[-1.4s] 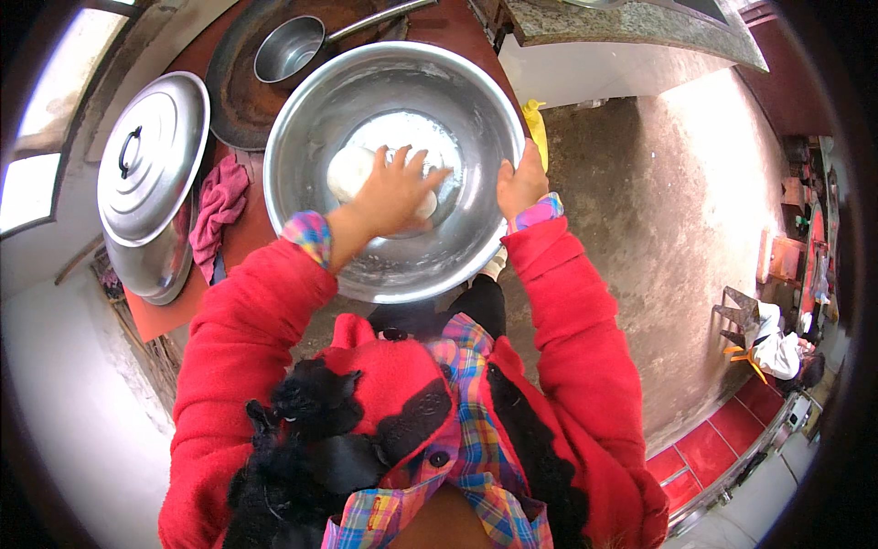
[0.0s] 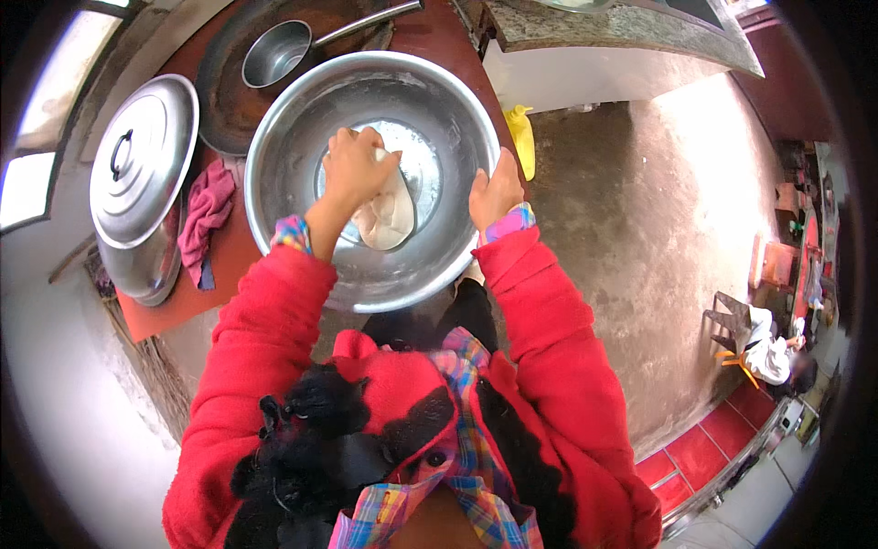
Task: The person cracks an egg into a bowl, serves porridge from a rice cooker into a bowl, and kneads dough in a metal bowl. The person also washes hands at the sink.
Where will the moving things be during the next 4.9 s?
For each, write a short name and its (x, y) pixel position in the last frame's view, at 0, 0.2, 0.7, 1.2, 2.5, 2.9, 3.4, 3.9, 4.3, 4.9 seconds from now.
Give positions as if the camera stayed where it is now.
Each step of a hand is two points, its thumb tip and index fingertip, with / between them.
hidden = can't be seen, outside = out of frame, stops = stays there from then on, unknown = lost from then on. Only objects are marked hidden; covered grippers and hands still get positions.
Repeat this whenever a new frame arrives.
white dough ball: (381, 202) (380, 210) (383, 183) (372, 226) (380, 209) (383, 190) (379, 197) (383, 199) (366, 218) (375, 201)
left hand: (401, 157)/(376, 144) (400, 192)/(379, 170) (417, 136)/(395, 127) (402, 222)/(395, 200) (423, 195)/(417, 185) (426, 148)/(411, 155) (434, 189)/(420, 172) (422, 180)/(406, 174) (404, 228)/(400, 210) (413, 177)/(400, 181)

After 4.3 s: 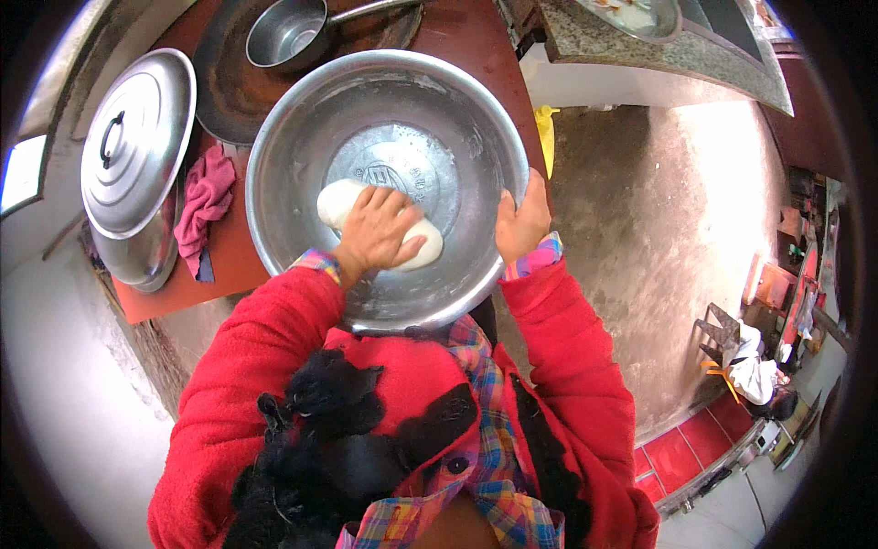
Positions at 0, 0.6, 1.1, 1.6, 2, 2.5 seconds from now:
white dough ball: (380, 225) (389, 205) (389, 206) (386, 205) (367, 232) (376, 210)
left hand: (420, 238)/(417, 218) (432, 182)/(417, 183) (447, 194)/(431, 184) (423, 192)/(408, 190) (401, 243)/(404, 223) (416, 196)/(408, 190)
right hand: (502, 195)/(526, 168) (503, 185)/(524, 160) (486, 195)/(506, 167) (493, 179)/(516, 156) (491, 190)/(515, 166) (492, 182)/(517, 158)

